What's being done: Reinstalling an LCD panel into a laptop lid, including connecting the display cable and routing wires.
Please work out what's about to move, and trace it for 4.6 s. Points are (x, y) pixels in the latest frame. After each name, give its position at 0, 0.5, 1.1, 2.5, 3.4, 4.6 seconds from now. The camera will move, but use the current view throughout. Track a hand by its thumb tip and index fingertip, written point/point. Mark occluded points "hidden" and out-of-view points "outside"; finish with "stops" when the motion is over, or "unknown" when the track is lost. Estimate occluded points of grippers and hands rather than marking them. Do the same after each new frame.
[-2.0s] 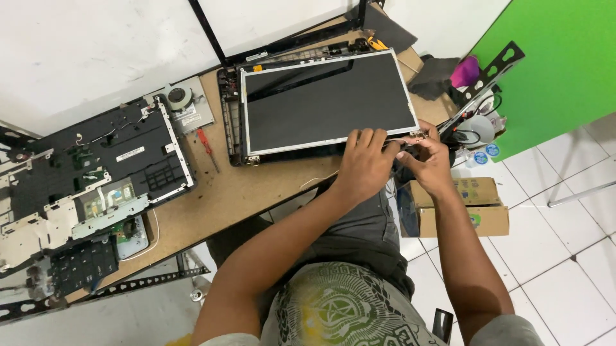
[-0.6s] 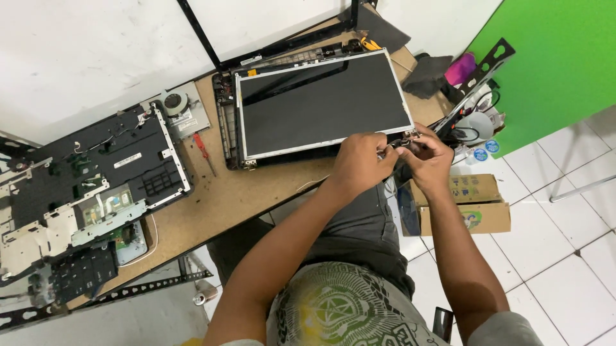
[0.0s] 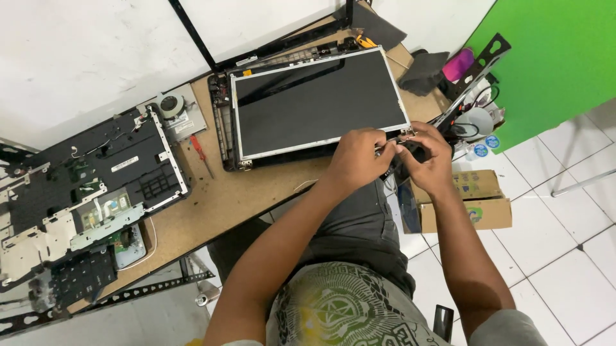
bundle of black and white display wires: (393, 144) (394, 143) (395, 143) (392, 147) (383, 148) (373, 152)
left hand: (390, 142)/(373, 157) (389, 137)/(372, 153) (385, 140)/(371, 153) (376, 151)/(381, 153) (369, 157)/(375, 151) (247, 162)/(246, 147)
right hand: (396, 146)/(403, 137) (397, 143)/(404, 139) (405, 142)/(409, 141) (403, 142)/(408, 137) (403, 142)/(405, 122) (402, 143)/(401, 136)

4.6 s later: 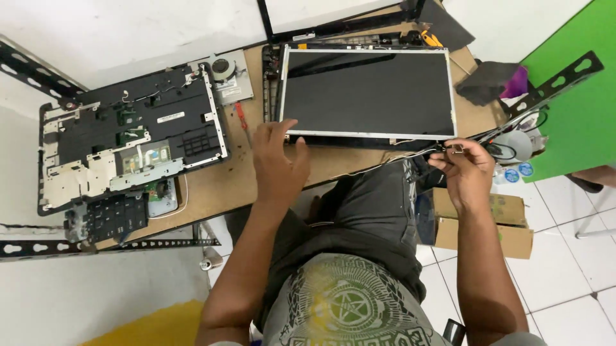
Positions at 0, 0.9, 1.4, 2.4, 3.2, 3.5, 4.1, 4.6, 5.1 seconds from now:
silver-framed LCD panel: (367, 93) (366, 91) (369, 89) (371, 89) (371, 82) (372, 83) stops
black laptop lid: (364, 143) (364, 143) (360, 143) (362, 145) (355, 138) (355, 141) (351, 146) (354, 144) (357, 142)
left hand: (295, 137)/(299, 122) (266, 140)/(263, 125) (285, 130)/(274, 118) (310, 135)/(301, 139) (304, 133)/(302, 109) (315, 134)/(320, 128) (308, 143)/(313, 141) (314, 142)/(317, 131) (305, 132)/(309, 130)

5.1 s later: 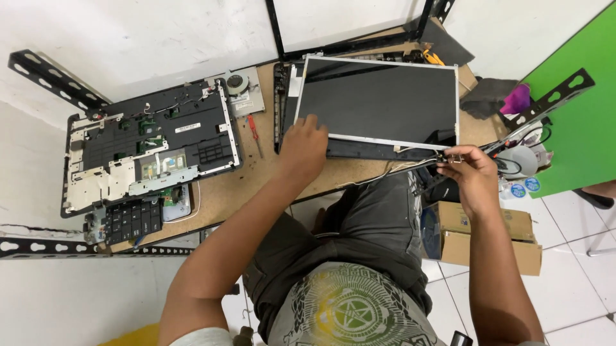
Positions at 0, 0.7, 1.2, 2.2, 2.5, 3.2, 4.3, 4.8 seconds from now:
black laptop lid: (364, 150) (360, 150) (351, 147) (354, 146) (359, 147) (364, 147) (324, 143) (327, 144)
bundle of black and white display wires: (418, 164) (392, 169) stops
left hand: (314, 143)/(318, 141) (318, 143)/(321, 141) (311, 140)/(316, 139) (321, 142)/(324, 146) (329, 149)/(329, 152) (338, 155)/(336, 157) (357, 158)/(362, 155) (373, 162)/(376, 151)
right hand: (451, 162)/(448, 151) (391, 146)/(377, 131) (389, 147)/(377, 135) (389, 141)/(380, 135) (389, 142)/(380, 135) (390, 139)/(385, 133) (390, 137)/(380, 130) (385, 142)/(375, 131)

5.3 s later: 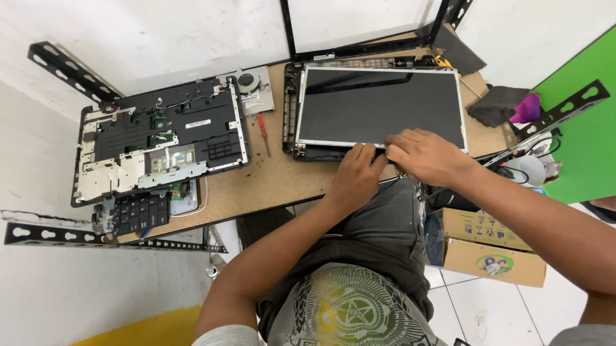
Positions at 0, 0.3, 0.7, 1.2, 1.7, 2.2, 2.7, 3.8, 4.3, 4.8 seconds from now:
black laptop lid: (329, 154) (325, 155) (324, 157) (324, 156) (390, 156) (390, 157) (391, 155) (371, 157) stops
left hand: (377, 161)/(379, 168) (376, 157)/(377, 164) (382, 162)/(380, 161) (378, 162)/(377, 162) (377, 162)/(379, 160) (380, 162)/(378, 160) (381, 161)/(379, 159) (308, 134)/(294, 123) (301, 124)/(290, 118) (298, 110)/(302, 116)
right hand: (397, 155)/(388, 148) (395, 152)/(386, 150) (400, 155)/(396, 157) (408, 149)/(410, 125) (468, 153)/(473, 151) (464, 165)/(466, 158) (465, 158)/(464, 155) (452, 128)/(458, 111) (450, 133)/(455, 111) (451, 141)/(455, 113)

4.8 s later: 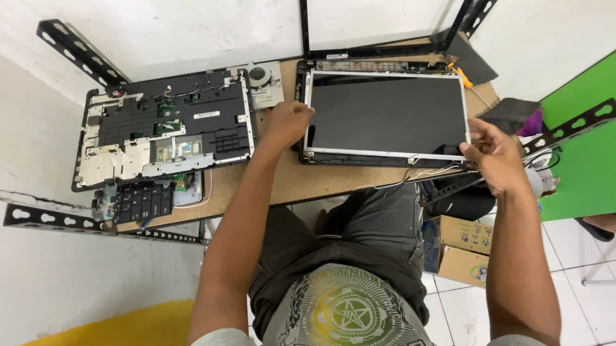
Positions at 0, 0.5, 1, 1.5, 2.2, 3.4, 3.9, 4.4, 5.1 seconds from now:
black laptop lid: (383, 161) (381, 161) (381, 164) (379, 164) (377, 164) (381, 165) (379, 168) (377, 173) (376, 173)
bundle of black and white display wires: (433, 173) (433, 173) (433, 173) (433, 173) (433, 173) (427, 174) (425, 178) (424, 182) (428, 179)
left hand: (313, 107)/(315, 114) (314, 103)/(298, 98) (303, 108)/(294, 101) (293, 101)/(293, 95) (308, 82)/(292, 91) (312, 72)/(313, 64) (312, 74)/(311, 61) (307, 77)/(315, 71) (303, 71)/(304, 88)
right hand: (462, 149)/(467, 122) (461, 149)/(467, 123) (459, 146)/(465, 121) (458, 129)/(462, 109) (450, 122)/(462, 110) (459, 120)/(478, 102) (470, 120)/(473, 121) (472, 121)/(473, 124) (475, 116)/(468, 117)

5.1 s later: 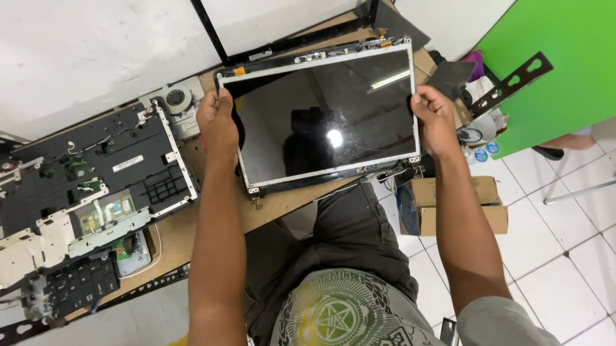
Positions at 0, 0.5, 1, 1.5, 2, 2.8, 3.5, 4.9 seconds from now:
silver-framed LCD panel: (322, 115) (322, 116) (325, 121) (328, 131) (326, 135) (328, 125) (332, 128) (312, 127)
black laptop lid: (333, 178) (332, 178) (334, 181) (334, 191) (330, 191) (332, 187) (329, 197) (392, 86)
bundle of black and white display wires: (385, 176) (383, 176) (384, 180) (384, 191) (380, 194) (380, 193) (374, 205) (350, 190)
left hand: (221, 91)/(228, 110) (218, 91)/(227, 109) (225, 90)/(239, 104) (232, 96)/(240, 88) (231, 97)/(231, 89) (223, 86)/(217, 69) (223, 95)/(224, 81) (379, 156)/(404, 122)
right hand: (417, 92)/(411, 94) (416, 102)/(413, 102) (416, 100)/(417, 106) (415, 55)/(406, 70) (413, 66)/(412, 80) (417, 57)/(414, 78) (425, 86)/(419, 73) (423, 110)/(418, 91)

